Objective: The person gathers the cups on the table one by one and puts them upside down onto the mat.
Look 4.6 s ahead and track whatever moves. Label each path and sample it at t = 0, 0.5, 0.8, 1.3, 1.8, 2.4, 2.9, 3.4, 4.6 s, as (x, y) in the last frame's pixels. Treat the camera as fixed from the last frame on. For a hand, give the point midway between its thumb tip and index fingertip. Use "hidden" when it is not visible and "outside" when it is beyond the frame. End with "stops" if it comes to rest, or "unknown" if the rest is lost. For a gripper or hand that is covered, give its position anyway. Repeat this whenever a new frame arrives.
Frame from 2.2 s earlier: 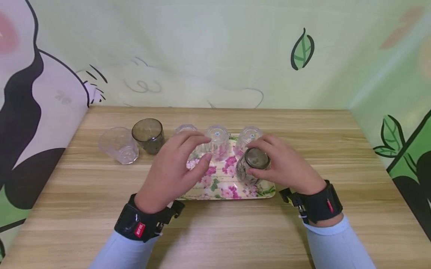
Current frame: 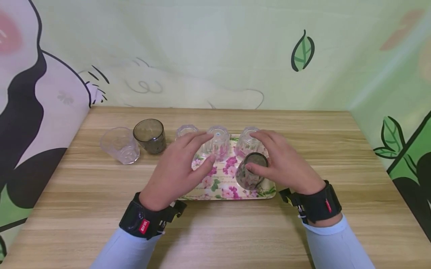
left hand: (212, 146) (211, 144) (209, 144) (207, 145) (196, 140) (178, 133) (170, 131) (166, 128) (166, 129)

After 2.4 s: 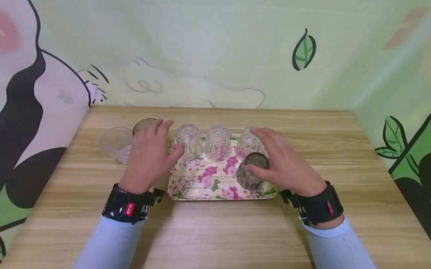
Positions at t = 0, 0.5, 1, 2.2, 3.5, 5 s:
smoky gray glass cup: (147, 133) (147, 133) (147, 133) (153, 132) (152, 130) (186, 147)
left hand: (177, 133) (170, 131) (166, 128) (166, 129) (164, 128) (185, 136)

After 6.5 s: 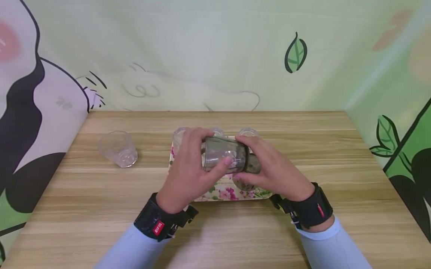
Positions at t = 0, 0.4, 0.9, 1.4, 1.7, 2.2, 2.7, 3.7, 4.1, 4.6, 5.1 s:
smoky gray glass cup: (225, 155) (225, 156) (222, 155) (223, 151) (224, 152) (219, 159) (215, 167) (213, 172) stops
left hand: (219, 145) (218, 147) (213, 146) (198, 140) (195, 139) (194, 139) (196, 139) (199, 142) stops
right hand: (231, 157) (231, 157) (234, 154) (232, 151) (230, 152) (220, 158) (213, 163) (209, 169) stops

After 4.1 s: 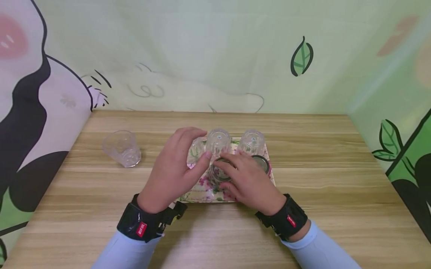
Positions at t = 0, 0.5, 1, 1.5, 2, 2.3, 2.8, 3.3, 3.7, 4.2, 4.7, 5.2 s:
left hand: (207, 143) (206, 143) (207, 143) (208, 143) (209, 143) (211, 143) (212, 145) (212, 145) (213, 146) (211, 146) (197, 141) (165, 135)
right hand: (214, 170) (213, 172) (214, 172) (213, 170) (225, 159) (238, 150) (246, 147) stops

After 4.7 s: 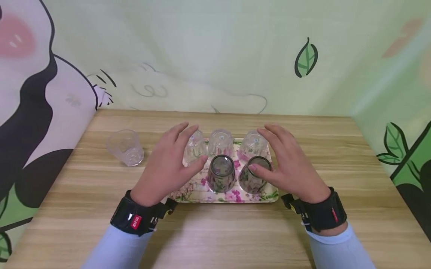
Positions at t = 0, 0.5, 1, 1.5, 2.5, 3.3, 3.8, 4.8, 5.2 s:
clear glass cup: (126, 148) (126, 148) (126, 148) (126, 148) (132, 148) (132, 149) (132, 146) (173, 154) (194, 166)
left hand: (200, 141) (168, 134) (148, 131) (141, 130) (142, 136) (142, 136) (139, 134) (157, 133) (173, 138)

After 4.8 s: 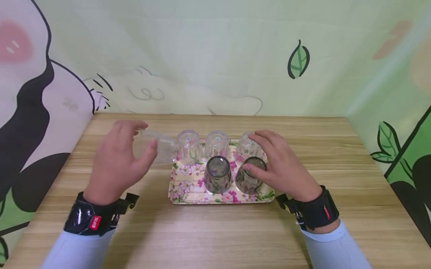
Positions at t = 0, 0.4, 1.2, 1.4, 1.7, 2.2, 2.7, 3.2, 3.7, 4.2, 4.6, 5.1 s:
clear glass cup: (158, 147) (175, 153) (212, 158) (218, 161) (222, 163) (226, 166) (224, 166) (222, 165) (217, 162) (203, 154) (197, 154) (185, 161)
left hand: (153, 135) (169, 139) (200, 145) (205, 148) (208, 149) (213, 152) (211, 151) (210, 151) (202, 146) (189, 139) (183, 134) (175, 132)
right hand: (242, 150) (238, 152) (233, 159) (231, 161) (229, 164) (229, 166) (227, 166) (227, 166) (225, 164) (216, 157) (203, 155) (186, 158)

